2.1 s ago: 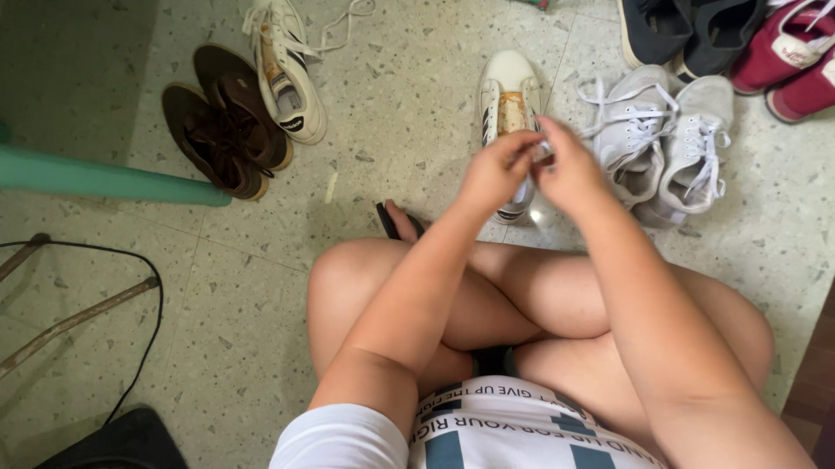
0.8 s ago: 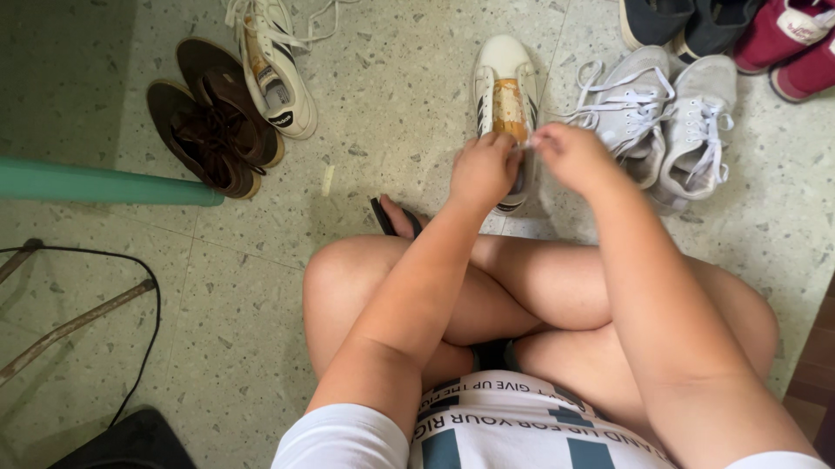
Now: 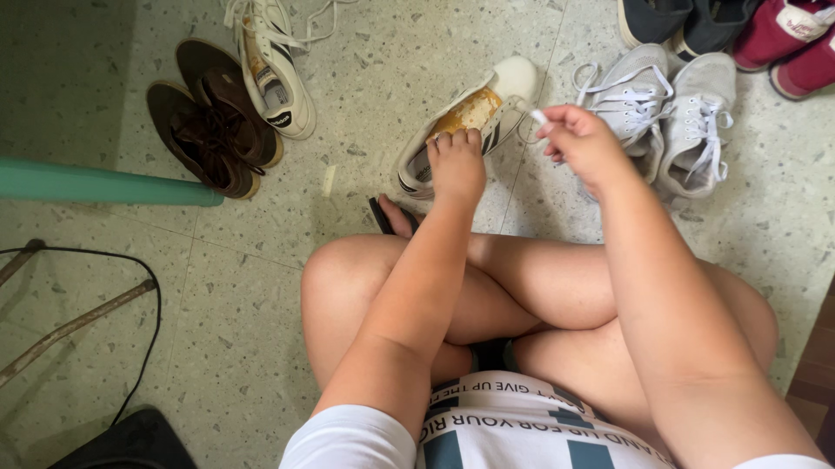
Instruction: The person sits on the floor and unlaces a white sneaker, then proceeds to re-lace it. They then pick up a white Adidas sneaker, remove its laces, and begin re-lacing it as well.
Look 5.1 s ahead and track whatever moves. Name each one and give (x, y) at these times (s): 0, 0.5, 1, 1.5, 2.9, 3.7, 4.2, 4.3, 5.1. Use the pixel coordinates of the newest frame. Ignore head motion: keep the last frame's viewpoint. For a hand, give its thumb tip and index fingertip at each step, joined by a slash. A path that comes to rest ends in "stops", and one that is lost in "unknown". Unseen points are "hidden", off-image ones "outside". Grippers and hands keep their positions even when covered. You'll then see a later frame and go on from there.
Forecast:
white Adidas sneaker with orange tongue: (468, 125) (451, 140) (456, 141) (474, 133) (481, 171) (485, 175) (472, 170) (473, 172) (472, 178)
white shoelace: (535, 120) (546, 130) (523, 143) (520, 130) (532, 161) (553, 146) (577, 128) (583, 126) (523, 152)
left hand: (471, 153)/(468, 132) (479, 164)/(485, 141) (486, 153)/(490, 144) (502, 141)/(501, 131) (514, 178)/(521, 174) (524, 183)/(530, 179) (507, 179)/(510, 168) (507, 180)/(510, 171) (502, 151)/(504, 145)
right hand: (547, 129)/(540, 118) (555, 112)/(555, 116) (522, 145)/(529, 144) (528, 132)/(533, 138) (536, 165)/(535, 168) (573, 101)/(580, 108) (651, 72)/(643, 88) (665, 64)/(651, 79) (527, 154)/(522, 142)

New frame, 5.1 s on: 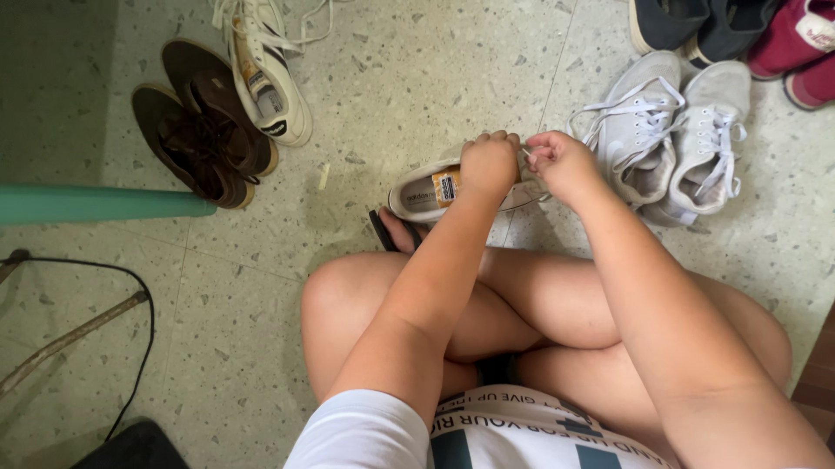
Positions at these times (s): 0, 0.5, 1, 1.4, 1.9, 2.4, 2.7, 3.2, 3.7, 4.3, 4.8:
white Adidas sneaker with orange tongue: (476, 182) (529, 151) (532, 155) (530, 155) (520, 158) (512, 155) (508, 152) (510, 151) (541, 131) (526, 137) (523, 124)
white shoelace: (528, 156) (553, 133) (548, 127) (548, 127) (539, 136) (545, 123) (545, 128) (549, 127) (482, 73) (529, 106) (489, 103)
left hand: (507, 155)/(509, 149) (527, 118)/(526, 114) (530, 127)/(532, 120) (543, 132)/(536, 133) (523, 129)/(518, 125) (511, 126)/(508, 124) (504, 123)/(499, 123) (513, 126)/(508, 134) (331, 60)/(347, 71) (514, 108)/(512, 100) (423, 82)/(422, 88)
right hand: (533, 158)/(528, 146) (557, 126)/(563, 116) (552, 130)/(560, 117) (556, 129)/(563, 119) (533, 135)/(546, 126) (529, 140)/(539, 138) (505, 169)/(514, 156) (503, 168)/(513, 164) (544, 130)/(553, 136) (520, 149)/(534, 157) (514, 149)/(523, 148)

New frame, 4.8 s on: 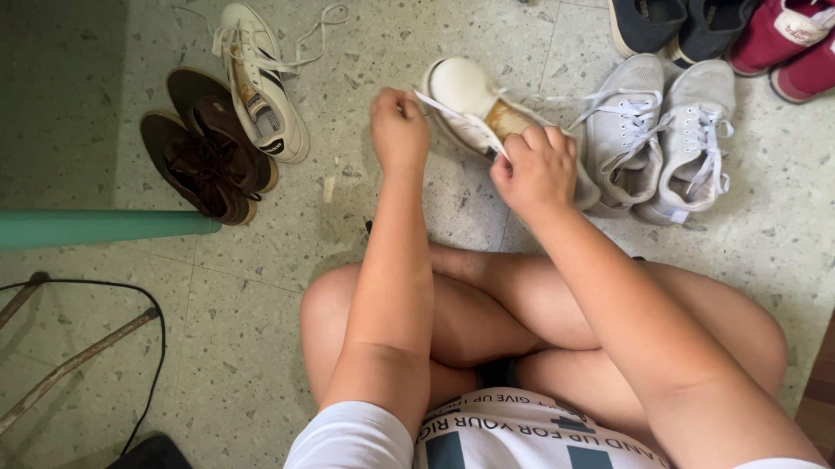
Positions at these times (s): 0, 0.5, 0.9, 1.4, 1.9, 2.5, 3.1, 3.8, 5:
white Adidas sneaker with orange tongue: (509, 133) (519, 153) (519, 157) (530, 154) (533, 153) (539, 155) (539, 154) (520, 155) (525, 157)
white shoelace: (476, 115) (516, 120) (516, 123) (530, 124) (534, 124) (537, 125) (535, 124) (512, 121) (520, 123)
left hand: (411, 99)/(410, 104) (514, 126)/(476, 120) (501, 135)/(490, 127) (510, 135)/(500, 127) (512, 134)/(497, 130) (494, 127)/(490, 139) (487, 133)/(480, 144) (493, 128)/(487, 139) (507, 145)/(502, 144)
right hand: (502, 158)/(511, 157) (503, 164)/(512, 162) (531, 140)/(533, 131) (558, 128)/(566, 119) (568, 126)/(570, 124) (572, 123)/(576, 120) (545, 129)/(565, 121) (515, 152)/(527, 156) (523, 146)/(538, 148)

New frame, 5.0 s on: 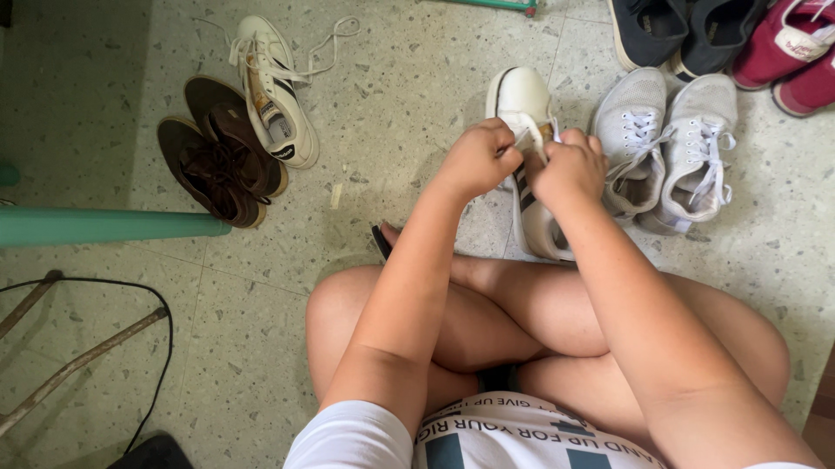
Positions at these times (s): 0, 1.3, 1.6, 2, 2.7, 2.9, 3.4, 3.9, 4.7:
white Adidas sneaker with orange tongue: (532, 164) (514, 215) (514, 215) (514, 215) (525, 180) (525, 181) (515, 187) (517, 187) (562, 177)
white shoelace: (527, 132) (532, 141) (538, 152) (521, 135) (485, 149) (484, 151) (484, 156) (499, 159) (515, 137)
left hand: (514, 153)/(510, 152) (439, 99)/(450, 134) (393, 85)/(416, 117) (410, 86)/(416, 82) (486, 172)/(484, 155) (485, 173)/(480, 156) (476, 166)/(471, 152) (495, 169)/(488, 166) (456, 128)/(454, 145)
right hand: (530, 154)/(544, 157) (639, 114)/(629, 101) (644, 124)/(633, 109) (594, 106)/(588, 101) (493, 186)/(501, 190) (496, 185)/(512, 177) (498, 199)/(506, 198) (506, 188)/(515, 178) (552, 150)/(559, 152)

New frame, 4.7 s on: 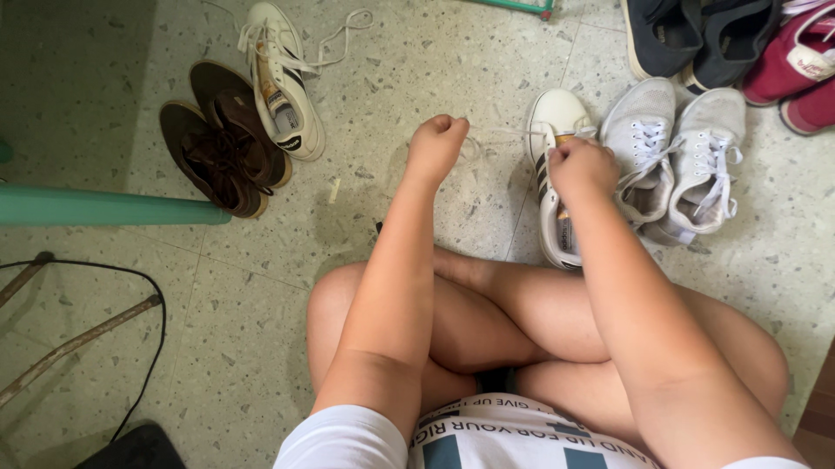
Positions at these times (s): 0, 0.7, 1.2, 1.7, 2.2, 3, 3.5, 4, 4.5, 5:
white Adidas sneaker with orange tongue: (564, 177) (584, 198) stops
white shoelace: (522, 133) (566, 136) (605, 228) outside hidden hidden hidden hidden hidden (682, 190)
left hand: (463, 120)/(459, 138) (478, 82)/(478, 119) (542, 179)/(533, 203) unknown
right hand: (555, 149)/(562, 152) (713, 80)/(705, 62) (823, 180)/(787, 164) unknown

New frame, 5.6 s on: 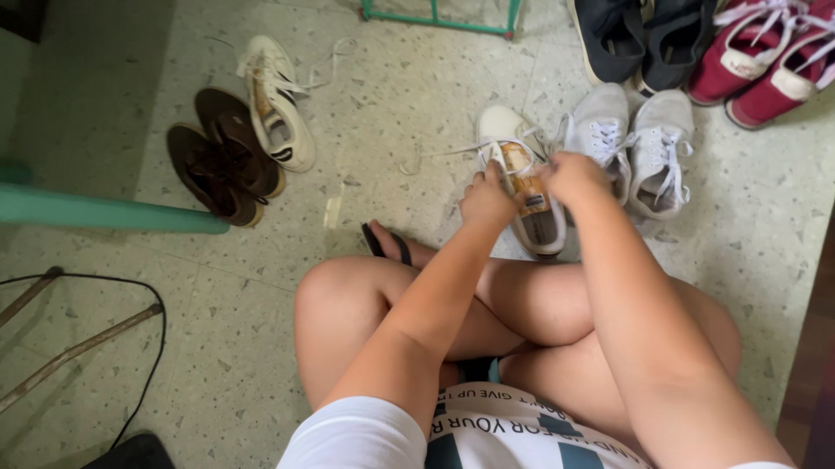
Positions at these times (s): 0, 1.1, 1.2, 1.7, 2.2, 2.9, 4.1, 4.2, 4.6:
white Adidas sneaker with orange tongue: (521, 179) (496, 170) (492, 176) (493, 187) (501, 198) (505, 193) (501, 187) (497, 184) (482, 181)
white shoelace: (502, 145) (474, 139) (472, 140) (486, 148) (494, 158) (495, 157) (494, 152) (493, 151) (483, 150)
left hand: (522, 195)/(491, 162) (465, 158)/(447, 142) (480, 172)/(469, 151) (477, 175)/(481, 158) (491, 164)/(489, 166) (495, 166)/(492, 168) (495, 159)/(491, 150) (490, 155)/(487, 151) (464, 157)/(464, 150)
right hand: (543, 166)/(555, 161) (516, 174)/(524, 185) (509, 181)/(519, 191) (532, 153)/(534, 161) (511, 167)/(512, 172) (516, 169)/(515, 171) (506, 167)/(503, 168) (502, 167)/(499, 165) (478, 195)/(509, 195)

